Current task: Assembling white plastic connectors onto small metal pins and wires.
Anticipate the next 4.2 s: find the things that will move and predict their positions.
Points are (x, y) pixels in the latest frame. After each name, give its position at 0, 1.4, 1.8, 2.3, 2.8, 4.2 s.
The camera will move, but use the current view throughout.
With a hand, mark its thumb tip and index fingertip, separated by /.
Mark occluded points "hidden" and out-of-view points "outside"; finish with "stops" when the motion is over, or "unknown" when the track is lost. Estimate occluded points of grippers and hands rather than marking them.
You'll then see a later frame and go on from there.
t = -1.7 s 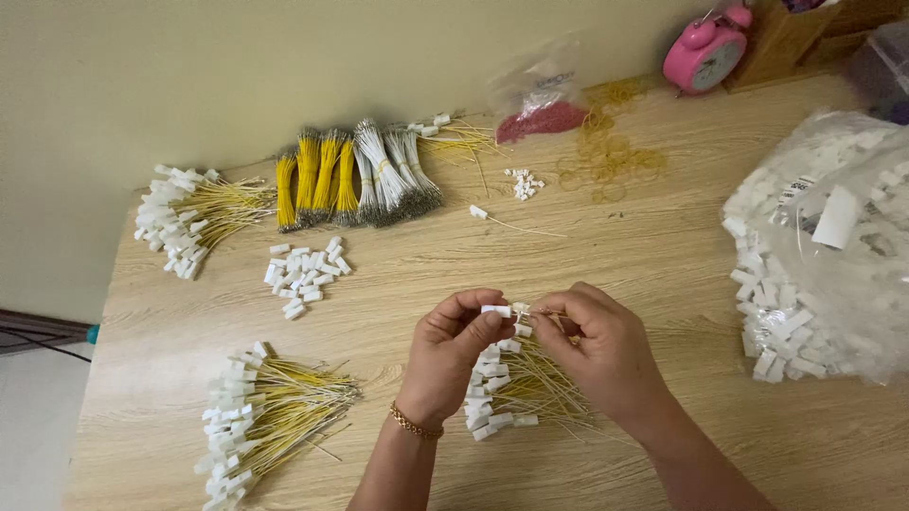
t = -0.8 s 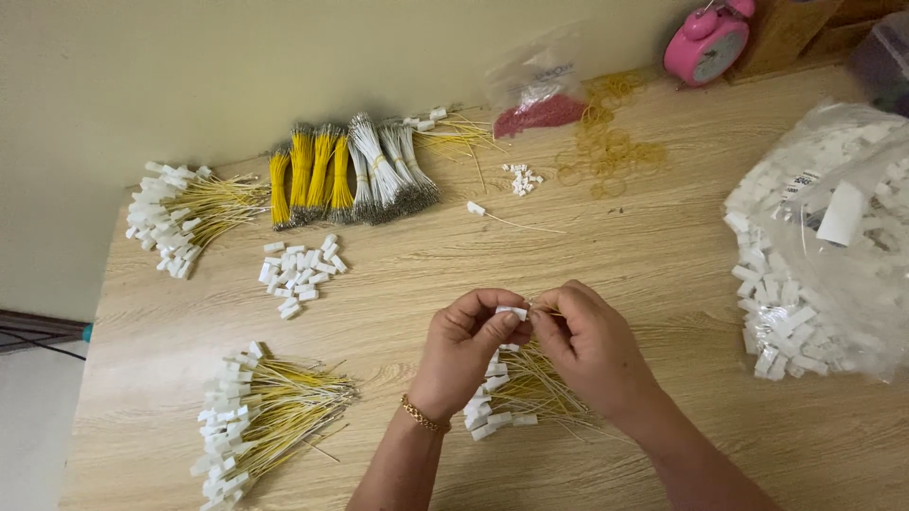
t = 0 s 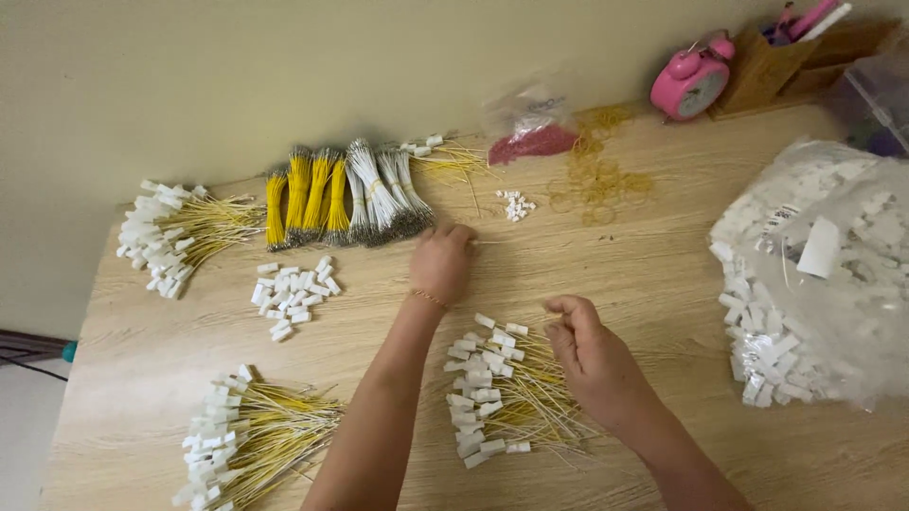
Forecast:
white connector with wire leads: hidden (503, 340) (505, 341) (507, 337) (506, 337) (472, 330)
small bunch of wired white connectors: (508, 390) (508, 390) (508, 390) (508, 390) (508, 390) (486, 404)
left hand: (475, 246)/(470, 238) (490, 334)/(504, 330) (494, 333)/(505, 329) (498, 330)/(507, 328) (494, 332)/(505, 327) (464, 338)/(473, 322)
right hand: (550, 329)/(548, 302) (534, 345)/(538, 334) (531, 350)/(537, 343) (529, 347)/(536, 339) (538, 349)/(543, 338) (501, 377)/(504, 346)

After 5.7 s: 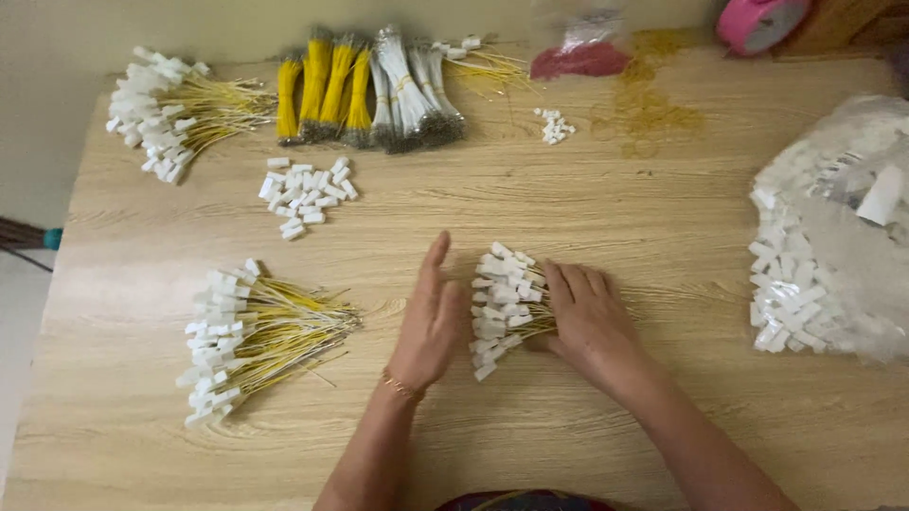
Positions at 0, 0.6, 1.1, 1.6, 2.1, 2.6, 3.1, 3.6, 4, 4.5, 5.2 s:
small bunch of wired white connectors: (518, 308) (532, 305) (338, 307) (215, 331) (222, 345) (229, 317) (147, 267) stops
large bunch of wired white connectors: (256, 336) (256, 336) (256, 336) (256, 336) (265, 350) (247, 327) (153, 279) (135, 274) stops
bundle of white wires: (402, 82) (402, 82) (402, 82) (402, 82) (402, 82) (402, 82) (402, 82) (417, 80) (434, 76) (494, 243) (509, 275)
yellow rubber band: (402, 82) (402, 82) (402, 82) (402, 82) (402, 82) (402, 82) (402, 82) (417, 80) (434, 76) (457, 136) (509, 275)
left hand: (460, 282)/(443, 233) (357, 384)/(330, 341) (189, 435)/(159, 409) (181, 443)/(103, 428) (289, 354)/(286, 280) (271, 327)/(285, 290) (191, 270)/(209, 236) (328, 313)/(325, 222) (384, 285)/(361, 219) (440, 257)/(432, 184) (507, 315)/(508, 263)
right hand: (529, 349)/(546, 257) (572, 322)/(556, 271) (386, 340)/(362, 259) (276, 338)/(226, 297) (419, 341)/(404, 273) (454, 342)/(443, 289) (453, 333)/(446, 304) (411, 90)/(424, 73) (429, 87)/(448, 90) (486, 259)/(488, 230) (517, 306)/(527, 290)

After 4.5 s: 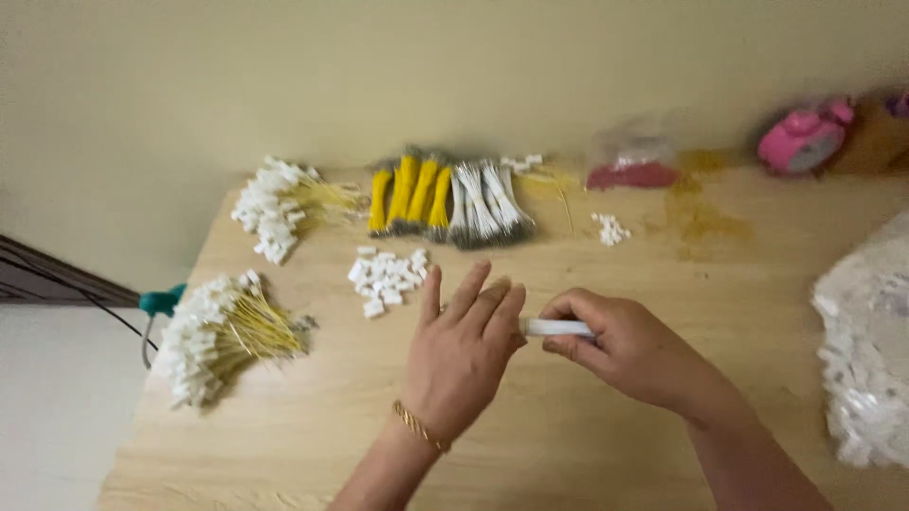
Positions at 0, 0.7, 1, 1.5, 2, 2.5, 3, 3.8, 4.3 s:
bundle of white wires: (547, 328) (571, 365) (569, 366) (569, 369) (532, 359) (523, 419) (526, 375) (532, 400) (519, 354)
yellow rubber band: (507, 228) (571, 365) (569, 366) (569, 373) (533, 359) (518, 420) (527, 375) (532, 399) (519, 354)
left hand: (514, 338)/(515, 278) (573, 392)/(571, 347) (572, 396)/(568, 346) (571, 400)/(573, 346) (528, 378)/(524, 336) (519, 436)/(536, 398) (526, 394)/(531, 351) (536, 438)/(549, 399) (524, 379)/(522, 340)
right hand: (550, 342)/(550, 317) (583, 385)/(592, 371) (578, 384)/(588, 370) (576, 386)/(590, 380) (579, 406)/(581, 386) (613, 329)/(610, 351) (543, 388)/(544, 376) (569, 370)/(561, 370) (553, 388)/(556, 385)

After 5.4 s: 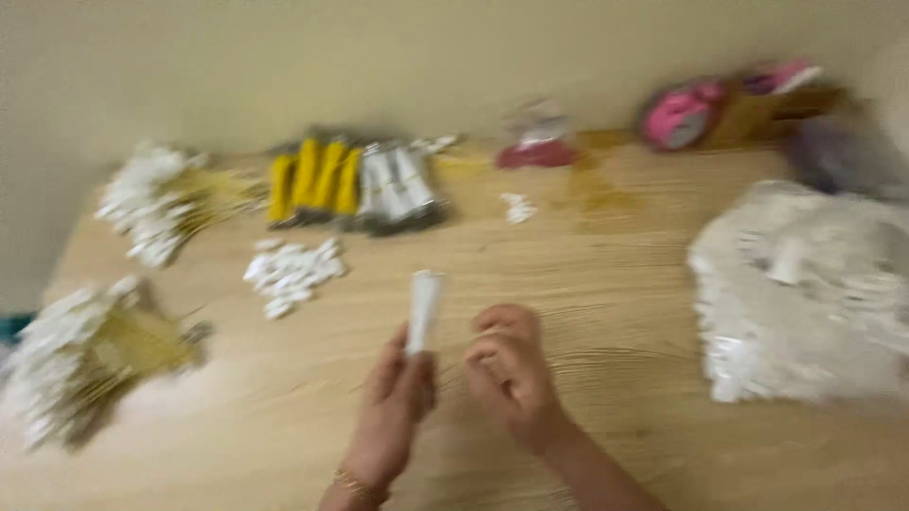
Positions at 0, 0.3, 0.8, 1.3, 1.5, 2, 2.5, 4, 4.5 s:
bundle of white wires: (418, 343) (431, 346) (448, 387) (470, 351) (476, 337) (504, 334) (487, 343) (501, 411) (501, 411)
left hand: (423, 359)/(420, 328) (436, 358)/(433, 329) (441, 417)/(461, 364) (467, 365)/(475, 321) (471, 357)/(482, 312) (485, 343)/(500, 303) (468, 385)/(434, 303) (357, 249)/(349, 234) (377, 295)/(377, 280)
right hand: (463, 357)/(468, 355) (500, 347)/(499, 353) (529, 298)/(530, 313) (588, 283)/(583, 286) (635, 255)/(630, 258) (639, 207)/(648, 189) (479, 375)/(468, 326) (462, 331)/(469, 327) (485, 341)/(483, 334)

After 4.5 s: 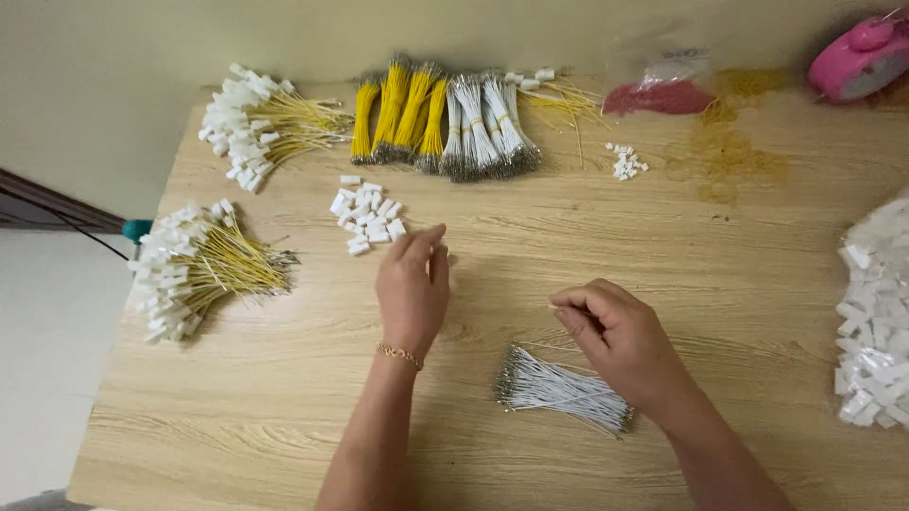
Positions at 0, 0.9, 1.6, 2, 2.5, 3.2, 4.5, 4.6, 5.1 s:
white plastic connector: hidden (551, 306) (561, 321) (550, 321) (528, 279) (538, 267) stops
white plastic connector: hidden (450, 264) (450, 264) (450, 264) (447, 264) (473, 269) (525, 306) stops
single white wire: (565, 307) (595, 318) (596, 330) (581, 326) (563, 282) (588, 280) stops
left hand: (441, 246)/(442, 229) (512, 295)/(526, 295) (525, 312)/(532, 311) (519, 310)/(525, 310) (466, 263)/(445, 247) (478, 276)/(475, 271) (503, 294)/(515, 298) (507, 297)/(517, 300) (510, 297)/(516, 299)
right hand: (558, 316)/(556, 305) (571, 320)/(580, 310) (565, 329)/(571, 319) (561, 330)/(566, 320) (548, 283)/(552, 278) (550, 329)/(557, 322) (550, 324)/(557, 314) (547, 325)/(554, 316) (539, 320)/(549, 316)

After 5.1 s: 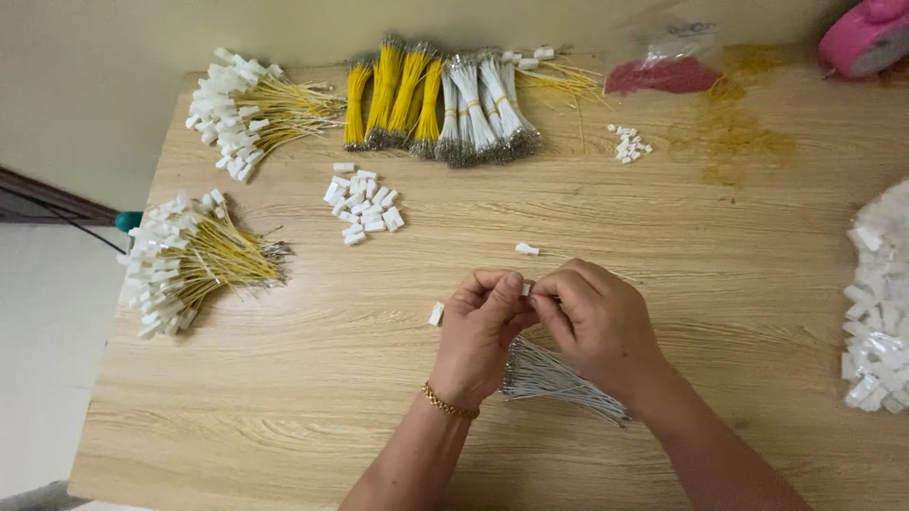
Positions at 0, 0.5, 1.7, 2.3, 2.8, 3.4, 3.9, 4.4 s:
white plastic connector: (525, 288) (519, 254) stops
white plastic connector: (436, 314) (434, 298) (518, 284) (528, 283) (523, 287) (517, 288) (518, 285) (527, 292)
single white wire: (555, 298) (556, 269) stops
left hand: (506, 276)/(511, 279) (434, 306)/(408, 285) (514, 289)/(518, 267) (512, 281)/(517, 268) (512, 286)/(516, 274) (508, 288)/(513, 274) (508, 285)/(508, 273) (518, 293)/(518, 280)
right hand: (534, 297)/(545, 294) (520, 318)/(534, 310) (554, 309)/(554, 301) (568, 307)/(567, 290) (558, 304)/(562, 294) (560, 306)/(563, 296) (564, 303)/(562, 291) (551, 305)/(556, 294)

